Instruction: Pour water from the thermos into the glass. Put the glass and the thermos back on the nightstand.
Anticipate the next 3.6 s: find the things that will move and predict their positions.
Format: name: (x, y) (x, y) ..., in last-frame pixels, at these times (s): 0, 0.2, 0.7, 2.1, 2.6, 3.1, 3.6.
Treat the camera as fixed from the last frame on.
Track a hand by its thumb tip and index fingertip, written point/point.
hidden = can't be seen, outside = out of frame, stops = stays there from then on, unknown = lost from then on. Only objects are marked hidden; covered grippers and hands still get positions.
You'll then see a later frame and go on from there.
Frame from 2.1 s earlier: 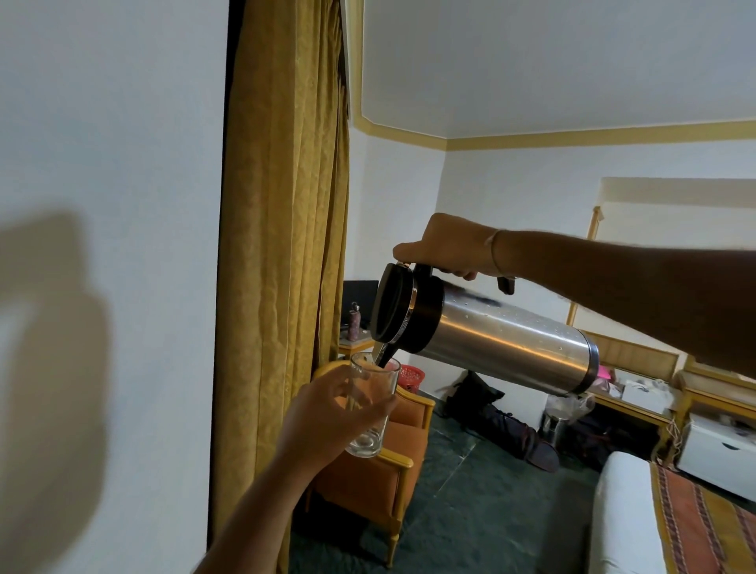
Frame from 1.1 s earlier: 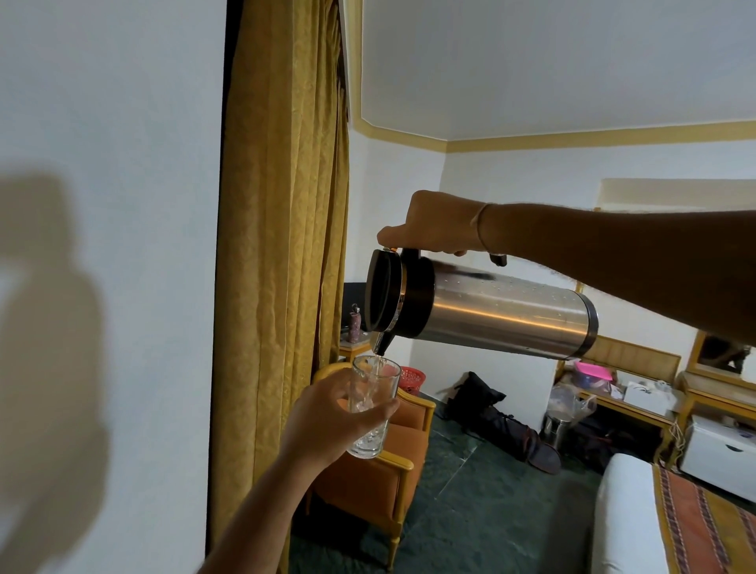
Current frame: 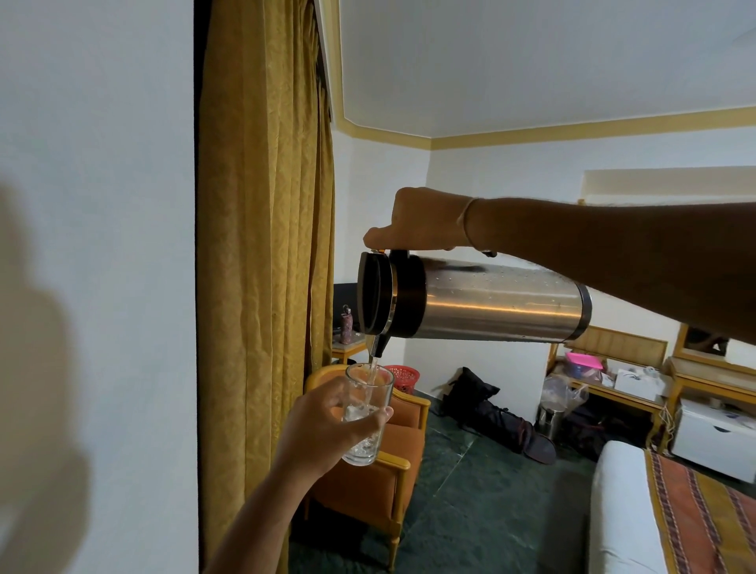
clear drinking glass: (365, 414) (367, 415) (364, 417) (353, 425) (317, 554) outside outside
steel thermos with black lid and handle: (472, 301) (472, 298) (468, 310) (446, 424) outside outside outside
left hand: (388, 410)/(369, 391) (391, 412)/(369, 387) (385, 411)/(364, 397) (376, 423)/(356, 401) outside/(324, 534) outside outside
right hand: (367, 233)/(413, 234) (361, 235)/(407, 235) (361, 245)/(407, 246) (501, 308)/(487, 351) (488, 540)/(477, 565) outside outside

